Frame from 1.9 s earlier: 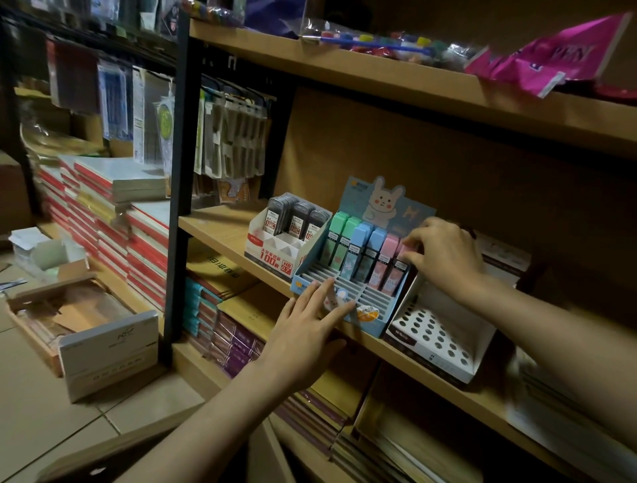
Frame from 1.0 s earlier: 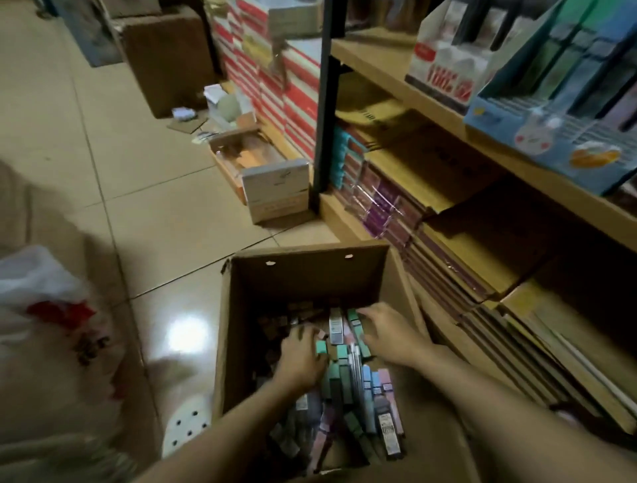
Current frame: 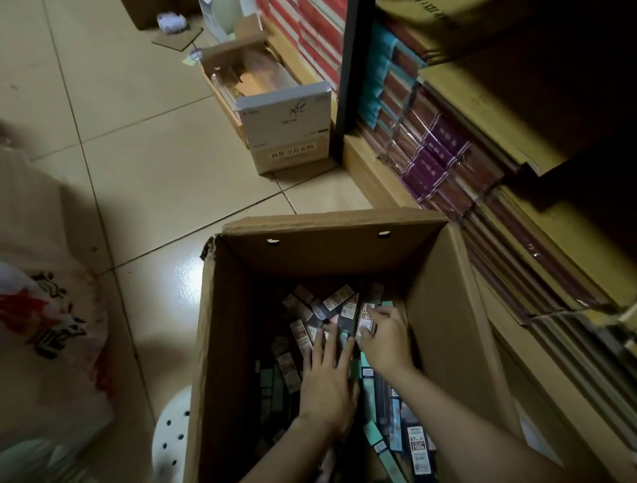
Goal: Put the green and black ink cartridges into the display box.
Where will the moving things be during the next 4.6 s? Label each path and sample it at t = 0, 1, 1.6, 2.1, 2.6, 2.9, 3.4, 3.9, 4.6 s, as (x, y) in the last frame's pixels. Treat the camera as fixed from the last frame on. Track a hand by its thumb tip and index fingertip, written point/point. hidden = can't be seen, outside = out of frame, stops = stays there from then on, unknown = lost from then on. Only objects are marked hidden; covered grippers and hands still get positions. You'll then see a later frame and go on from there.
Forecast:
black cartridge case with white label: hidden (326, 353) (318, 367) (315, 362) (336, 371) (321, 359) (314, 361) (352, 285) hidden
black cartridge case with white label: (366, 321) (355, 363) (350, 360) (376, 351) (352, 390) (339, 365) (333, 364) (380, 297) hidden
green cartridge case: hidden (387, 323) (387, 323) (387, 323) (387, 323) (388, 320) (379, 318) (425, 292) hidden
left hand: (358, 373)/(351, 329) (342, 361)/(344, 353) (321, 369)/(331, 372) (323, 361)/(326, 359) (359, 386)/(352, 367) (342, 362)/(333, 353) (334, 365)/(326, 357) (381, 303)/(365, 269) unknown
right hand: (362, 324)/(369, 304) (360, 366)/(363, 348) (352, 369)/(359, 339) (384, 348)/(380, 335) (354, 365)/(355, 345) (379, 334)/(395, 305) (382, 337)/(387, 312) (418, 286)/(432, 230) unknown

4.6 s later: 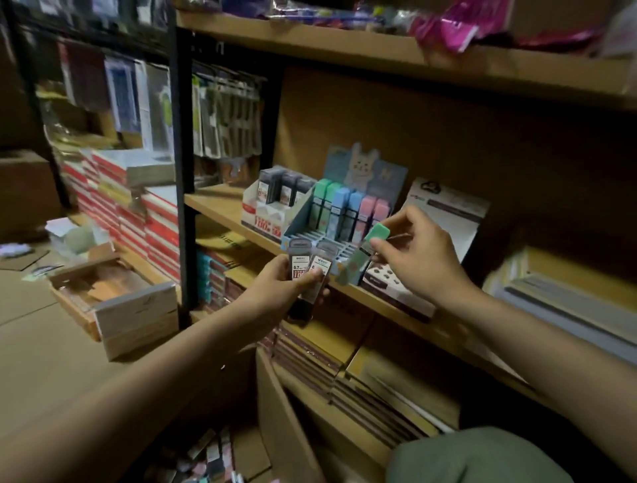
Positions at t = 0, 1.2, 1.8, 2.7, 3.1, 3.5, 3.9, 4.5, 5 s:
black cartridge case with white label: (300, 269) (248, 234) (252, 232) (230, 235) (234, 236) (242, 236) (280, 214) (295, 174) (296, 175)
black cartridge case with white label: (317, 272) (263, 231) (266, 231) (281, 180) (278, 197) stops
green cartridge case: (363, 254) (317, 204) (314, 206) stops
left hand: (317, 271)/(316, 263) (262, 227)/(261, 225) (265, 226)/(266, 223) (230, 232)/(231, 217) (232, 232)/(232, 217) (239, 234)/(237, 218) (259, 225)/(262, 209) (273, 195)/(271, 168) (261, 182)/(275, 166)
right hand: (371, 241)/(382, 231) (319, 188)/(323, 183) (310, 182)/(320, 170) (286, 163)/(286, 157) (280, 176)/(284, 176) (281, 170)/(282, 168) (279, 197)/(278, 180) (305, 150)/(305, 141) (304, 156)/(303, 149)

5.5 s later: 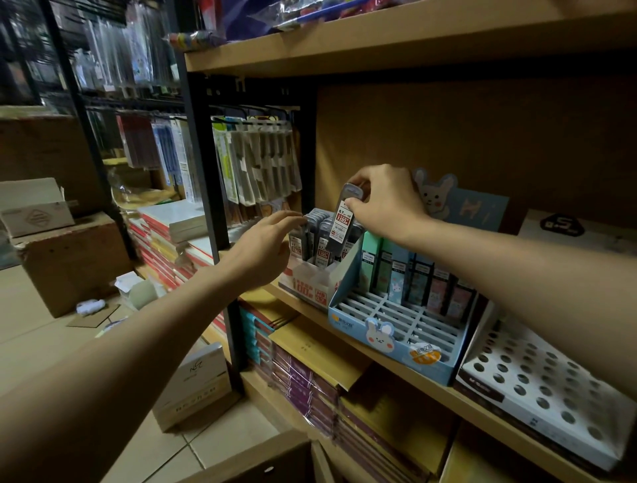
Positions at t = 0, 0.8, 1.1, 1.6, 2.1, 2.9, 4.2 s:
black cartridge case with white label: (341, 221) (343, 222) (334, 227) (321, 247) (319, 252) (321, 246) (321, 246)
left hand: (283, 237)/(307, 209) (276, 239)/(300, 215) (278, 246)/(313, 209) (280, 292)/(289, 231) (289, 288)/(300, 238) outside/(243, 460) outside
right hand: (351, 196)/(349, 182) (351, 197)/(350, 186) (343, 202)/(343, 190) (318, 222)/(323, 215) (300, 216)/(298, 202) (270, 478)/(259, 465) outside

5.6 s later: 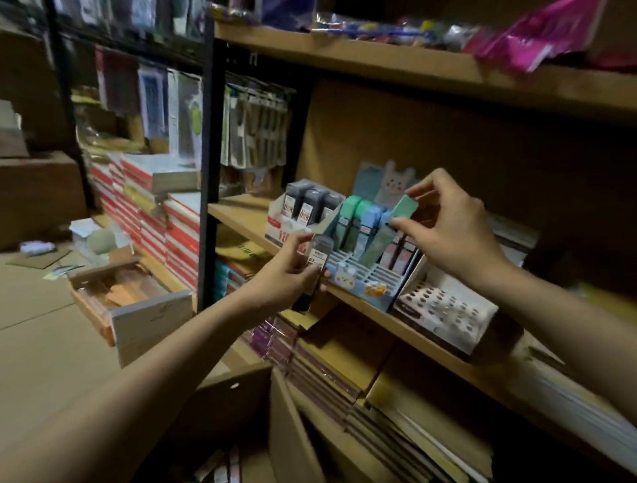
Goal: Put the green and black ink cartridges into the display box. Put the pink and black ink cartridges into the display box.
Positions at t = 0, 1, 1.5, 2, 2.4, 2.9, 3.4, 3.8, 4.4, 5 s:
black cartridge case with white label: (315, 267) (306, 261) (305, 255) (304, 249) (311, 192) (306, 213) stops
green cartridge case: (387, 231) (352, 226) stops
black cartridge case with white label: (208, 451) (208, 451) (208, 451) (208, 451) (208, 451) (208, 451) (208, 451) (208, 451) (208, 451) (223, 463)
left hand: (316, 264)/(322, 239) (307, 254)/(309, 250) (303, 250)/(305, 242) (303, 241)/(306, 232) (300, 253)/(298, 220) (299, 256)/(299, 225) (235, 360)/(242, 331) outside outside/(213, 481) outside/(199, 474)
right hand: (388, 221)/(407, 196) (351, 203)/(358, 197) (353, 211)/(360, 205) (302, 226)/(298, 213) (315, 168)/(317, 160) (303, 196)/(308, 185) (258, 366)/(247, 355) outside/(236, 462) outside/(226, 473) outside/(248, 470)

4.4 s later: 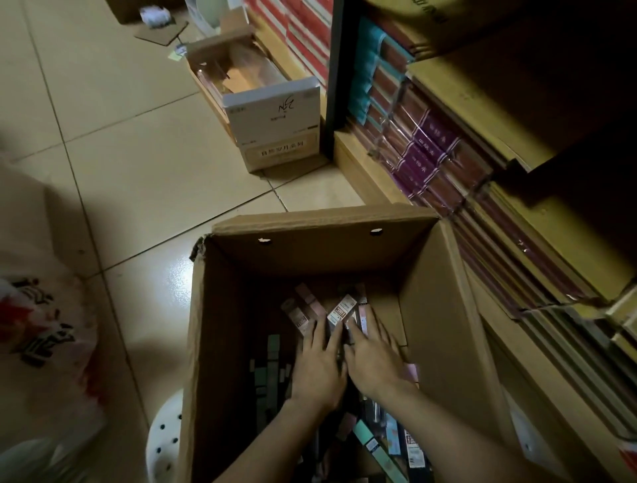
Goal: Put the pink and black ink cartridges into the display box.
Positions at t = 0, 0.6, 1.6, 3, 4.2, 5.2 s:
black cartridge case with white label: (341, 310) (352, 322) (326, 322) hidden hidden hidden
left hand: (346, 348)/(337, 314) (347, 332)/(323, 301) (331, 336)/(324, 324) unknown
right hand: (343, 339)/(349, 309) (359, 325)/(373, 313) (358, 317)/(362, 293) unknown

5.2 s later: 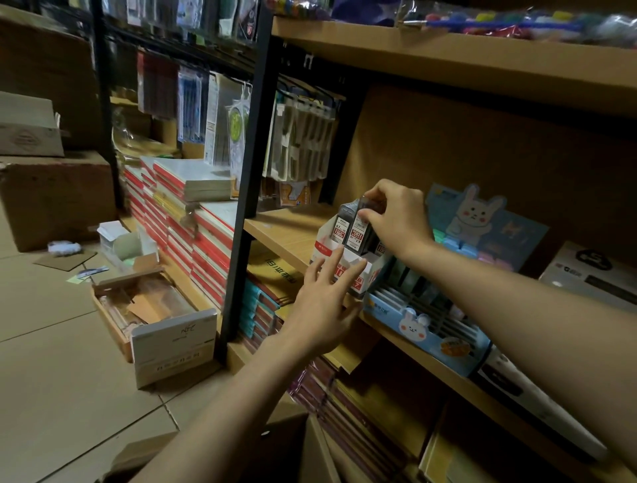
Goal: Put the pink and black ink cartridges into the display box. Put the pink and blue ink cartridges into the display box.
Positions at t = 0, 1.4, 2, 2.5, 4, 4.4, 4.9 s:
black cartridge case with white label: (359, 229) (369, 205) (359, 239) stops
black cartridge case with white label: hidden hidden hidden hidden outside (287, 477) (394, 336)
pink cartridge case: hidden hidden hidden hidden outside outside (523, 306)
left hand: (363, 303)/(366, 254) (383, 292)/(377, 247) (366, 299)/(366, 252) outside/(250, 476) outside outside/(295, 475) (401, 341)/(404, 341)
right hand: (361, 209)/(365, 202) (374, 187)/(381, 167) (374, 212)/(371, 199) outside outside (347, 476)/(350, 457) (529, 283)/(553, 264)

